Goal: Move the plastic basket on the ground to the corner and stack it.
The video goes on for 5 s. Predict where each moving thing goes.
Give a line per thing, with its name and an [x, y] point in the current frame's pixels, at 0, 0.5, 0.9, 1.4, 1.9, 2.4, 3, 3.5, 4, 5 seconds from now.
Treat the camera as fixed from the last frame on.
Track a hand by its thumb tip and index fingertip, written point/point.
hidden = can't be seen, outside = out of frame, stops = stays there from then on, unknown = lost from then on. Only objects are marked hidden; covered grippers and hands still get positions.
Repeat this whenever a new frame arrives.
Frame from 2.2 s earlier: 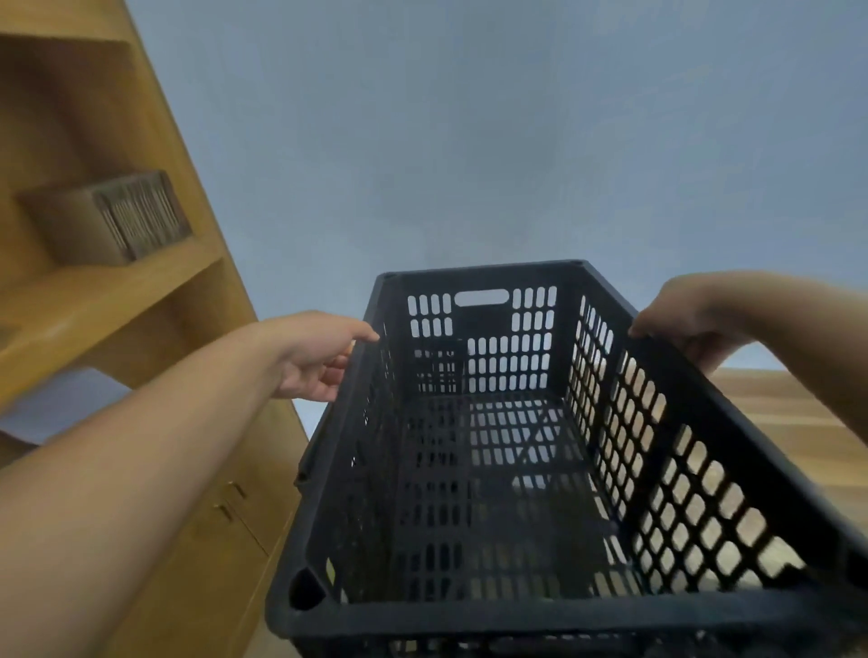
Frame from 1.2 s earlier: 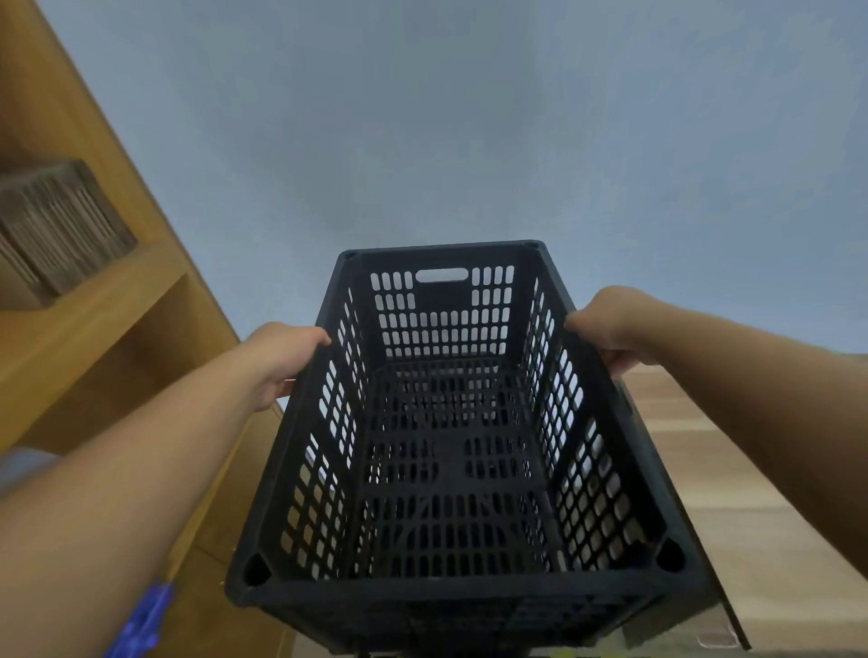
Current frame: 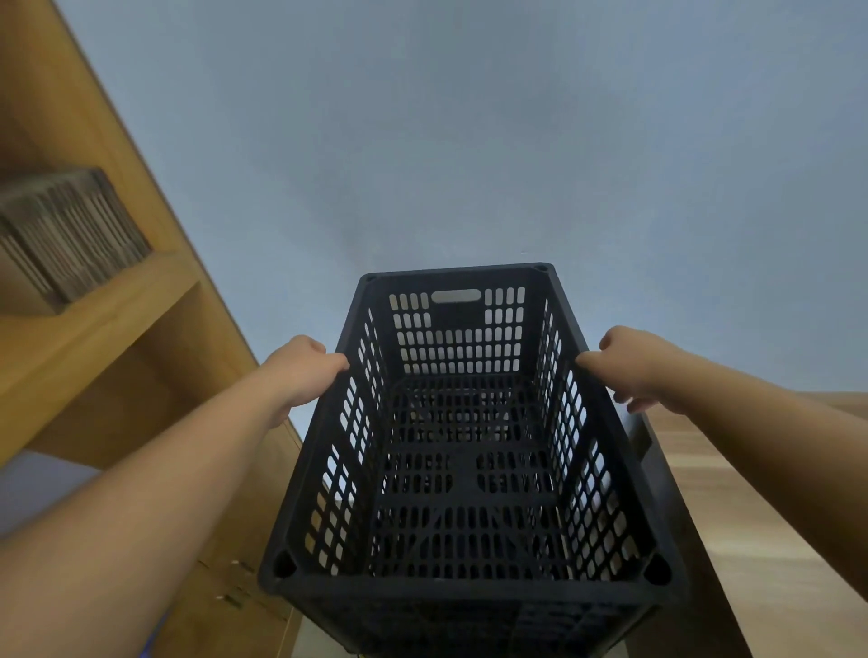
black perforated plastic basket: [464, 445] [461, 444] [455, 446] [456, 442] [442, 436] [444, 439] [473, 450] stops
left hand: [343, 358]/[328, 359] [356, 381]/[325, 353] [345, 397]/[353, 375] [338, 399]/[352, 380] [337, 389]/[347, 370] [335, 395]/[343, 375] [357, 423]/[363, 394] [367, 419]/[347, 384] [379, 362]/[360, 310] [369, 335]/[362, 290]
right hand: [585, 359]/[605, 369] [576, 426]/[602, 375] [606, 464]/[610, 386] [603, 450]/[602, 378] [587, 459]/[594, 392] [597, 466]/[598, 386] [633, 440]/[624, 370] [616, 434]/[625, 372] [556, 515]/[610, 454] [525, 532]/[532, 504]

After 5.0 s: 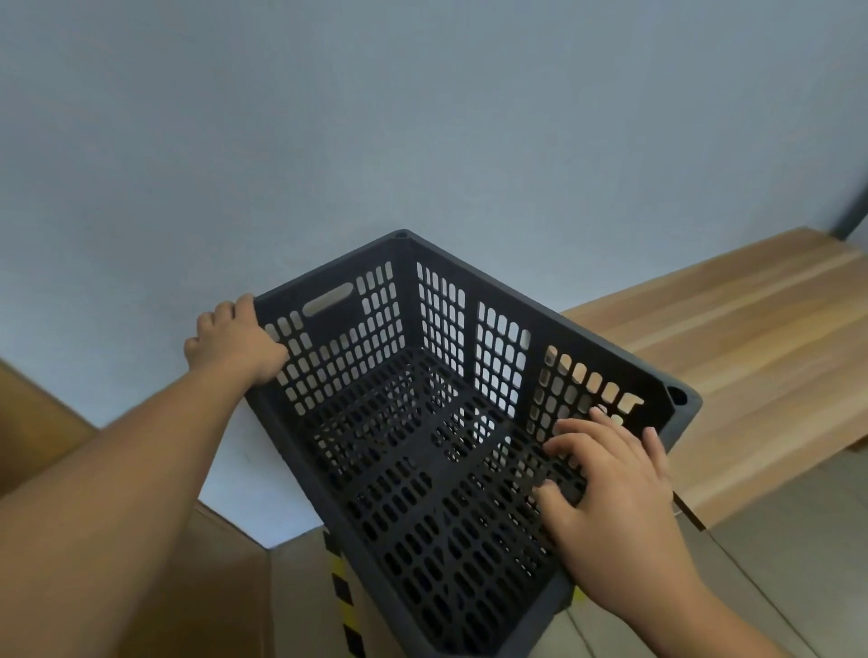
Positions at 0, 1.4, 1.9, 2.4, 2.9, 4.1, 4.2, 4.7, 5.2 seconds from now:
black perforated plastic basket: [454, 427] [487, 400] [489, 399] [470, 368] [480, 348] [484, 352] [488, 352] [494, 354] [484, 345]
stack of black plastic baskets: hidden [510, 586] [512, 587] [508, 552] [524, 522] [540, 516] [545, 519] [553, 516] [546, 506]
left hand: [276, 350]/[246, 301] [285, 379]/[226, 373] [292, 387]/[240, 360] [298, 391]/[239, 382] [336, 381]/[262, 384] [292, 430]/[315, 433] [296, 436]/[318, 438] [292, 427]/[311, 426] [295, 420]/[309, 422]
right hand: [539, 480]/[535, 452] [628, 361]/[630, 305] [632, 380]/[620, 319] [599, 316]/[571, 281] [597, 281]/[562, 247] [644, 301]/[621, 307] [649, 299]/[628, 305] [656, 308]/[632, 312] [647, 299]/[620, 309]

